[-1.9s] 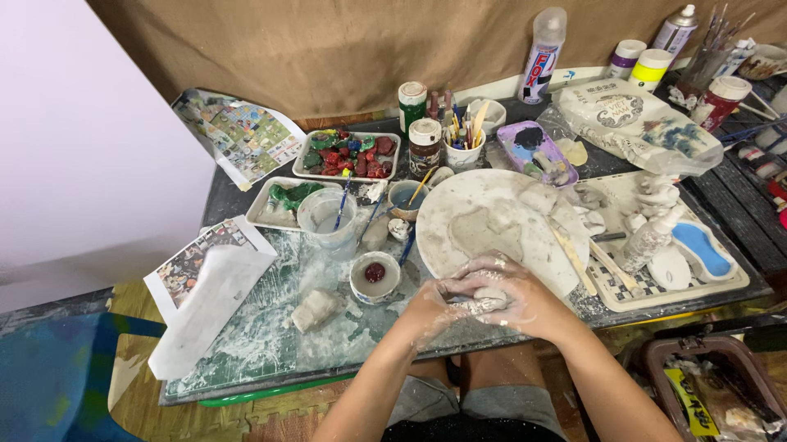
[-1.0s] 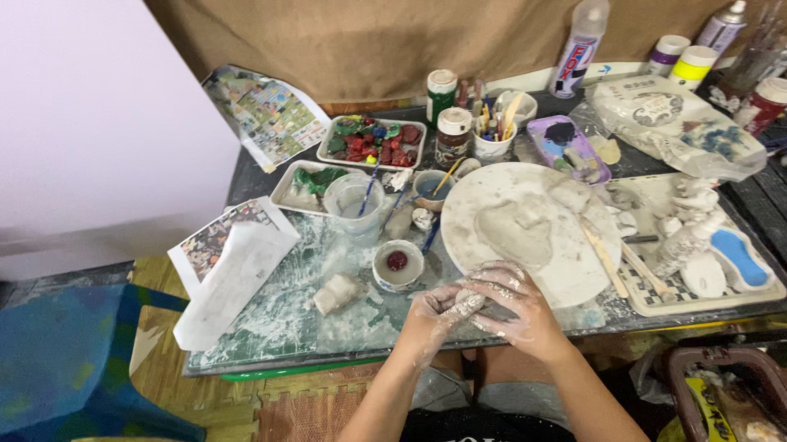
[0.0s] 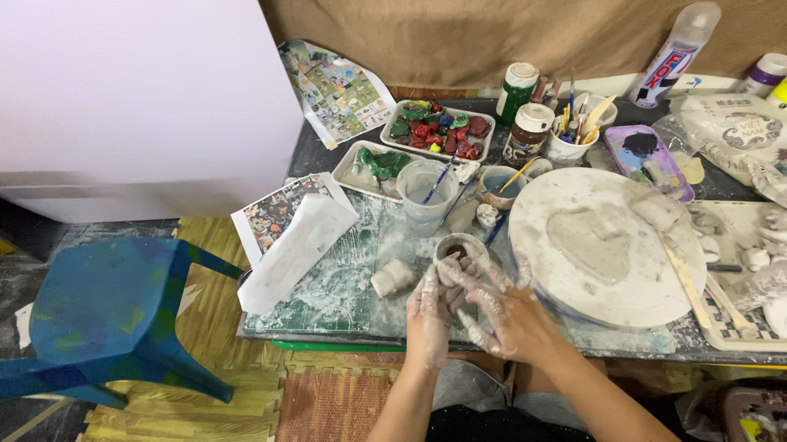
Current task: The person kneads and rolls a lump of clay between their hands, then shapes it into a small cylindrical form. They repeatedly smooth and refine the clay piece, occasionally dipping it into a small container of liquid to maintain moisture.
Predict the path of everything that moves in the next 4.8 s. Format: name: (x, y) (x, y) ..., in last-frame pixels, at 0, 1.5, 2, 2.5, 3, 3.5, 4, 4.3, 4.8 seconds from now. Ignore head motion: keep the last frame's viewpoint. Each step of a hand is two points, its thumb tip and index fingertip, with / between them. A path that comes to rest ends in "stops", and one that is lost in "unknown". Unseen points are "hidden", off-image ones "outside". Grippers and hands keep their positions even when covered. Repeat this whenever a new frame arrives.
left hand: (429, 277)/(449, 264) (459, 267)/(468, 257) (438, 276)/(458, 266) (442, 270)/(458, 264) (429, 267)/(452, 261) (423, 267)/(463, 248) (431, 266)/(476, 254) (441, 262)/(486, 253) (450, 272)/(436, 242)
right hand: (467, 308)/(456, 271) (499, 328)/(499, 315) (486, 321)/(478, 291) (479, 315)/(475, 288) (469, 318)/(467, 288) (468, 324)/(471, 297) (471, 320)/(463, 278) (478, 325)/(474, 295) (466, 305)/(482, 268)

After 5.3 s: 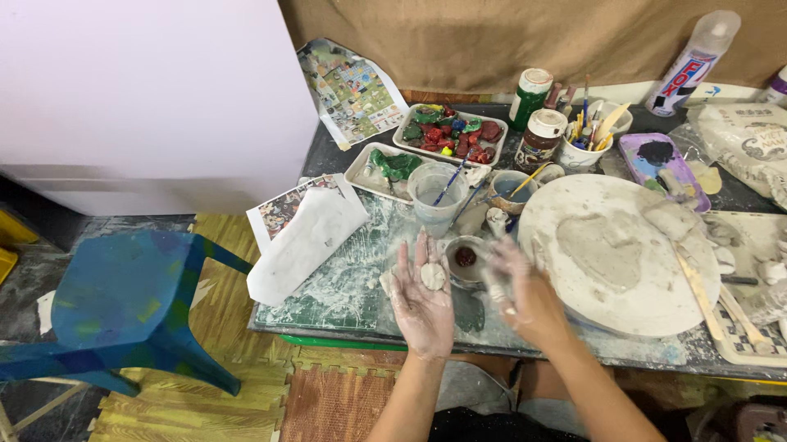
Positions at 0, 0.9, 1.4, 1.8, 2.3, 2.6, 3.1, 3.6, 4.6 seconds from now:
small rounded gray clay lump: (433, 276) (444, 277) (449, 276) (451, 276) (466, 271) (446, 271) (451, 274) (454, 276) (458, 273)
left hand: (391, 274)/(404, 238) (404, 272)/(432, 240) (412, 271)/(438, 238) (416, 271)/(442, 240) (428, 266)/(454, 236) (411, 269)/(428, 236) (416, 269)/(436, 236) (419, 268)/(444, 236) (423, 270)/(449, 238)
right hand: (484, 274)/(492, 235) (463, 325)/(447, 282) (475, 321)/(463, 290) (475, 329)/(463, 289) (493, 336)/(479, 285) (489, 296)/(484, 259) (477, 327)/(466, 286) (483, 331)/(478, 295) (498, 338)/(497, 312)

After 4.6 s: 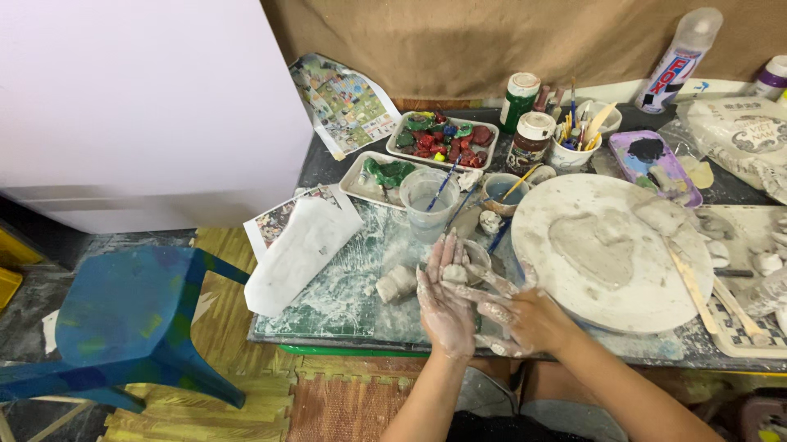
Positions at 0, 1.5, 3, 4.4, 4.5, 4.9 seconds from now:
small rounded gray clay lump: (454, 275) (429, 276) (463, 277) (436, 278) (436, 276) (443, 279)
left hand: (417, 272)/(441, 240) (396, 274)/(412, 242) (408, 278)/(444, 239) (401, 274)/(416, 239) (400, 275)/(413, 240) (406, 275)/(429, 240)
right hand: (497, 339)/(495, 312) (470, 302)/(468, 267) (498, 337)/(485, 290) (475, 294)/(473, 260) (478, 294)/(479, 263) (465, 333)/(469, 287)

